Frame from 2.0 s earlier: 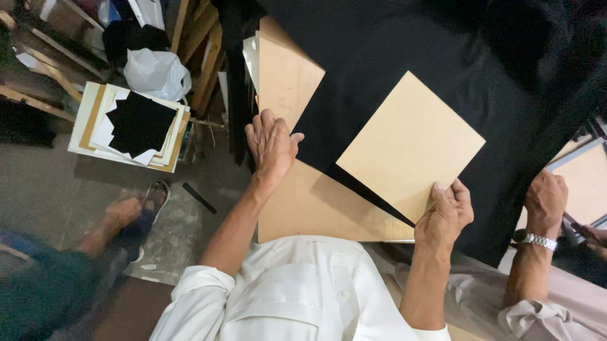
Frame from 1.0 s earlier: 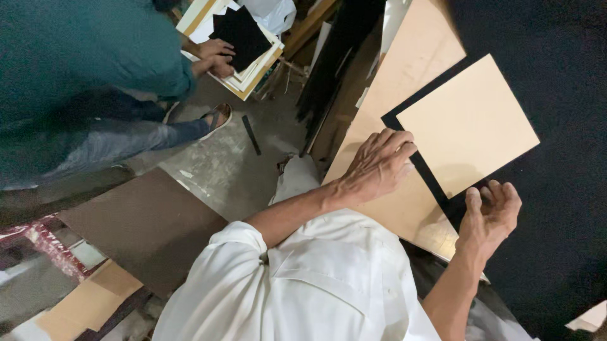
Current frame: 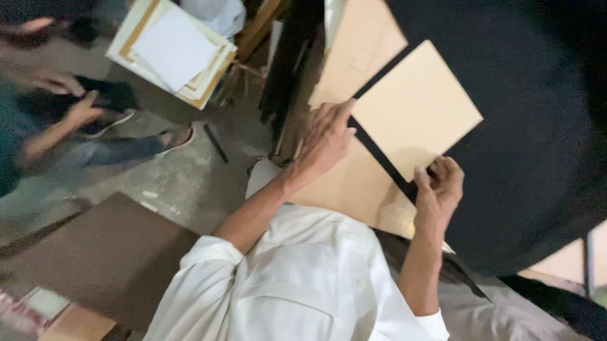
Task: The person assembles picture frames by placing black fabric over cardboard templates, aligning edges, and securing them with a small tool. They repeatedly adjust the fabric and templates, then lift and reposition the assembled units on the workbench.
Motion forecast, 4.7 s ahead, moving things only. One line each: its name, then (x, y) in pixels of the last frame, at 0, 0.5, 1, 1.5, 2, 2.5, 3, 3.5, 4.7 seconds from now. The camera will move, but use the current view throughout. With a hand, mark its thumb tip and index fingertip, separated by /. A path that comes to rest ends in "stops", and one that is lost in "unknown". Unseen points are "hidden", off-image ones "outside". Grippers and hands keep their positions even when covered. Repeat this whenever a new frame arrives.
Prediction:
square tan cardboard template: (417, 111) (420, 112) (416, 113) (417, 114) (415, 114) (419, 119) (421, 116) (441, 130) (441, 130)
large black fabric sheet: (522, 123) (522, 123) (522, 123) (522, 123) (522, 123) (522, 123) (522, 123) (522, 123) (523, 159)
left hand: (353, 132)/(352, 101) (339, 127)/(347, 98) (329, 124)/(341, 99) (328, 124)/(342, 102) (331, 125)/(343, 103) (329, 129)/(344, 105) (329, 128)/(342, 103) (329, 129)/(328, 100) (360, 157)/(368, 136)
right hand: (419, 172)/(443, 160) (428, 171)/(446, 161) (435, 171)/(447, 166) (434, 172)/(445, 165) (433, 171)/(446, 164) (432, 175)/(445, 169) (427, 174)/(442, 168) (431, 198)/(447, 194) (472, 255)/(496, 266)

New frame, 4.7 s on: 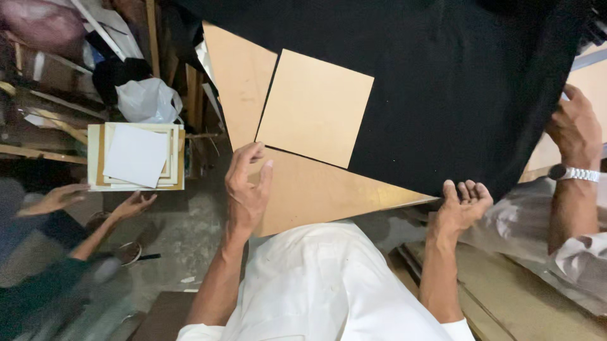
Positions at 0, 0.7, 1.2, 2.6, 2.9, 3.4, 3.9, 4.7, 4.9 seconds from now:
large black fabric sheet: (427, 81) (433, 89) (433, 89) (396, 61) (405, 59) (411, 72) (452, 75) (402, 40) (377, 48)
left hand: (268, 164)/(260, 146) (269, 137)/(256, 117) (276, 129)/(272, 116) (318, 158)/(312, 130) (391, 188)/(403, 154) (428, 214)/(447, 173) (452, 228)/(479, 186) (364, 27)/(356, 27) (342, 12)/(328, 4)
right hand: (448, 185)/(476, 183) (378, 174)/(389, 158) (345, 138)/(355, 125) (492, 191)/(512, 204) (494, 196)/(506, 201) (486, 195)/(492, 203) (491, 197)/(492, 195) (472, 160)/(480, 151) (437, 159)/(440, 148)

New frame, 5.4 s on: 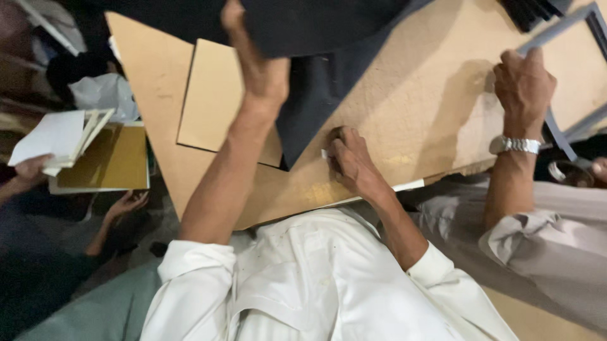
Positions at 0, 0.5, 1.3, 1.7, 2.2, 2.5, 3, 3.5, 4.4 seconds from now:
large black fabric sheet: (313, 43) (310, 44) (197, 6) stops
small metal razor blade: (326, 153) (325, 171) (322, 201) (299, 160) (290, 146) (299, 140) (286, 109) (206, 17) (337, 65)
left hand: (282, 22)/outside (419, 163)/(455, 140) (273, 183)/(266, 159) (254, 123)/(227, 91) (269, 136)/(236, 95) (274, 133)/(235, 81) (279, 119)/(226, 59) (275, 116)/(216, 55) (278, 119)/(219, 60)
right hand: (335, 160)/(332, 151) (352, 156)/(355, 143) (321, 206)/(318, 197) (305, 172)/(299, 161) (295, 153)/(289, 147) (301, 150)/(299, 142) (289, 119)/(286, 106) (212, 30)/(206, 20) (334, 73)/(336, 68)

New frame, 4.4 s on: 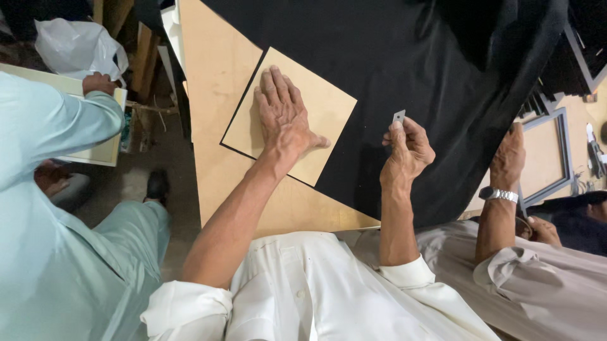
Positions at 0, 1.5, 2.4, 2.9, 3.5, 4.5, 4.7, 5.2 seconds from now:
small metal razor blade: (398, 117) (268, 37) (265, 33) (264, 35) (266, 37) (357, 98) (363, 90) (359, 104)
left hand: (327, 145)/(286, 76) (320, 141)/(285, 76) (320, 141)/(281, 72) (320, 141)/(281, 73) (322, 142)/(283, 74) (326, 145)/(284, 77) (326, 145)/(285, 79) (319, 157)/(333, 105)
right hand: (395, 123)/(397, 119) (277, 41)/(269, 34) (277, 39)/(270, 35) (274, 39)/(271, 37) (279, 41)/(276, 40) (370, 104)/(368, 105) (371, 94)/(368, 93) (356, 110)/(356, 109)

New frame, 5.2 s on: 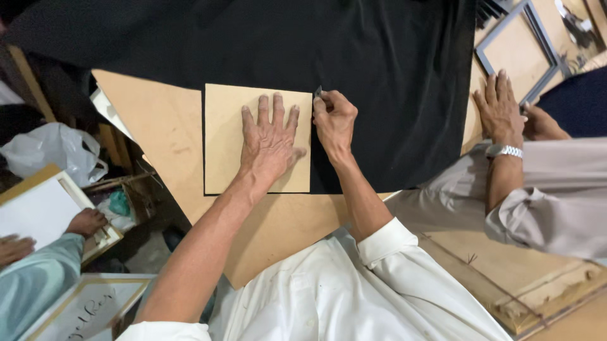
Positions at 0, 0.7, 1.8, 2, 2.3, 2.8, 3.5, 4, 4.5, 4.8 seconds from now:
small metal razor blade: (319, 92) (314, 93) (339, 162) (330, 151) (333, 131) (333, 120) (273, 137) (194, 140) (189, 151) (188, 144)
left hand: (305, 158)/(295, 104) (292, 190)/(288, 106) (285, 189)/(283, 108) (282, 174)/(280, 111) (286, 175)/(278, 118) (208, 98)/(199, 96) (259, 142)/(251, 139) (197, 141)/(208, 136) (186, 146)/(191, 138) (198, 142)/(194, 134)
right hand: (319, 98)/(318, 97) (317, 98)/(316, 99) (337, 171)/(339, 166) (332, 159)/(331, 155) (335, 138)/(334, 133) (334, 125)/(333, 120) (278, 144)/(282, 120) (242, 168)/(243, 137) (281, 143)/(283, 118) (283, 146)/(284, 123)

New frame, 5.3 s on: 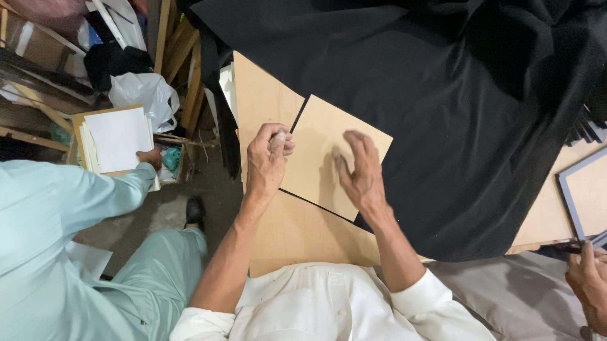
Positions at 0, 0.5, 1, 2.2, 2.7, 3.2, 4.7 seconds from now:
square tan cardboard template: (331, 158) (332, 158) (326, 166) (450, 77) stops
large black fabric sheet: (446, 114) (446, 114) (446, 114) (446, 114) (430, 140) (438, 143) (441, 139)
small metal razor blade: (282, 136) (288, 144) (289, 153) hidden hidden hidden hidden
left hand: (282, 135)/(288, 131) (289, 147)/(289, 142) (290, 156)/(288, 152) (281, 174)/(280, 159) (280, 180)/(277, 175) (291, 184)/(276, 168) (377, 143)/(376, 146)
right hand: (338, 155)/(346, 135) (367, 160)/(378, 139) (354, 162)/(370, 133) (448, 158)/(470, 147) (347, 218)/(341, 201) (337, 219)/(330, 200) (390, 158)/(406, 144)

